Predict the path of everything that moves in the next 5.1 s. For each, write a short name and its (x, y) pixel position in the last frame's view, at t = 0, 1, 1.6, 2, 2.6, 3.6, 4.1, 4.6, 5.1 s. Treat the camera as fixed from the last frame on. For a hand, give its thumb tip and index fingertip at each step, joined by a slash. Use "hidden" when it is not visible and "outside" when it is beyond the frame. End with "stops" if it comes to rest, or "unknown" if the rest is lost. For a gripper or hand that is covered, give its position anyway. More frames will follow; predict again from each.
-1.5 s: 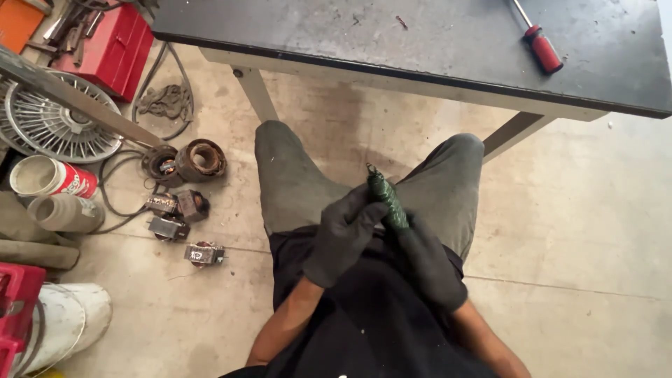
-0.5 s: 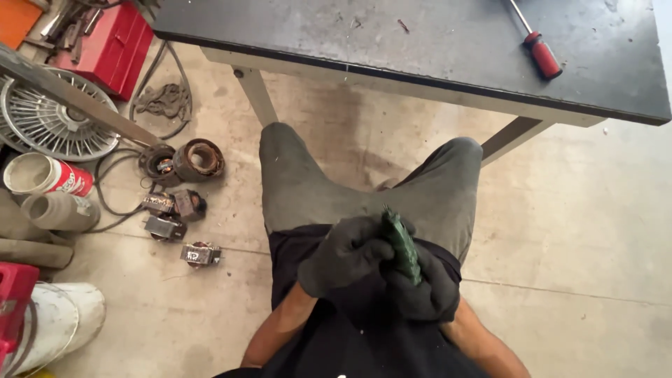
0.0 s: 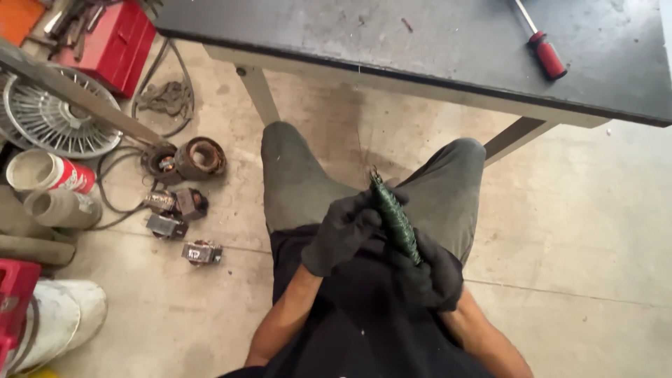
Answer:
green wire bundle wound in a spindle shape: (395, 218) (369, 169) (378, 146) (368, 124) (359, 94) (322, 87) (333, 120) (345, 104) (336, 119)
left hand: (390, 209)/(394, 192) (358, 164)/(367, 162) (367, 143)/(374, 122) (353, 118)/(361, 111) (343, 82)/(352, 91) (332, 57)/(335, 66) (332, 96)/(335, 110) (347, 80)/(356, 94) (344, 99)/(345, 109)
right hand: (420, 228)/(414, 258) (383, 211)/(385, 190) (401, 158)/(380, 170) (395, 123)/(407, 156) (379, 94)/(389, 123) (348, 100)/(355, 100) outside outside outside

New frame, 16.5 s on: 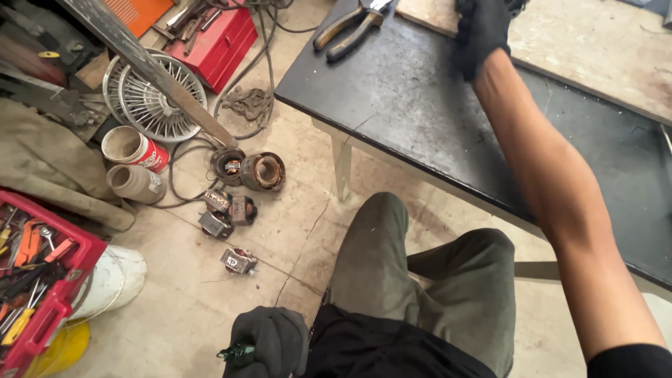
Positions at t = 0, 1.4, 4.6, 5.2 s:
green wire bundle wound in a spindle shape: (242, 353) (273, 321) hidden (202, 298)
left hand: (275, 373)/(273, 371) (297, 344)/(299, 338) outside (210, 279)/(214, 268)
right hand: outside/(474, 4) outside (509, 140)/(496, 128) (491, 23)/(479, 26)

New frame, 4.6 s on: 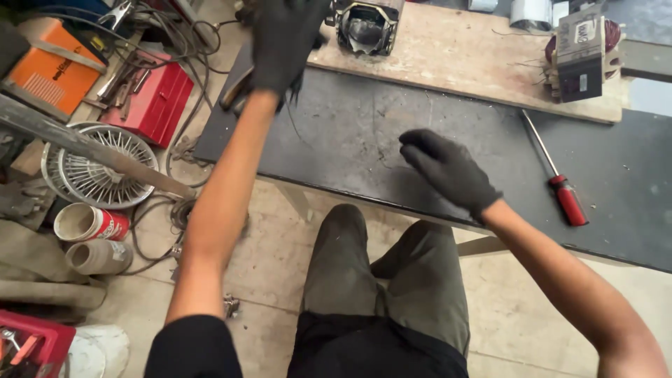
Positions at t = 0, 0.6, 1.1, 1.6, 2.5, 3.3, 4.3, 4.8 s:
green wire bundle wound in a spindle shape: hidden (174, 355) (156, 359) (137, 363) (142, 336) (145, 341) (165, 340) (166, 341)
left hand: (325, 2)/(318, 6) (180, 335)/(182, 322) unknown
right hand: (410, 149)/(402, 140) (382, 53)/(375, 56) (401, 48)/(395, 51) (386, 37)/(389, 41) (363, 98)/(356, 105) (377, 36)/(385, 44) (393, 87)/(381, 90) (413, 38)/(404, 50)

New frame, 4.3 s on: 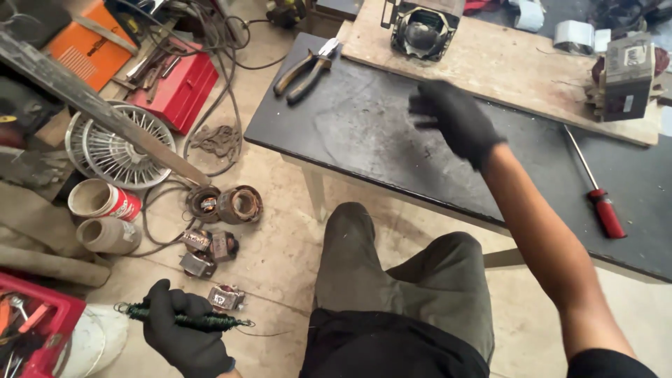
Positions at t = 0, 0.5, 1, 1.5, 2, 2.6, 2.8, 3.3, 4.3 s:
green wire bundle wound in a spindle shape: (184, 318) (183, 320) (180, 324) (181, 318) (178, 327) (179, 317) (177, 323) (178, 321) (183, 335)
left hand: (159, 289)/(162, 295) (158, 294)/(158, 300) (155, 297)/(158, 302) (157, 291)/(159, 301) (152, 298)/(155, 302) (154, 290)/(158, 295) (151, 294)/(155, 302) (153, 294)/(157, 300) (162, 308)/(166, 314)
right hand: (431, 87)/(415, 90) (445, 44)/(435, 55) (397, 34)/(407, 39) (383, 126)/(374, 137) (431, 25)/(423, 31) (441, 52)/(439, 56) (423, 48)/(429, 56) (368, 176)/(380, 184) (408, 140)/(396, 133)

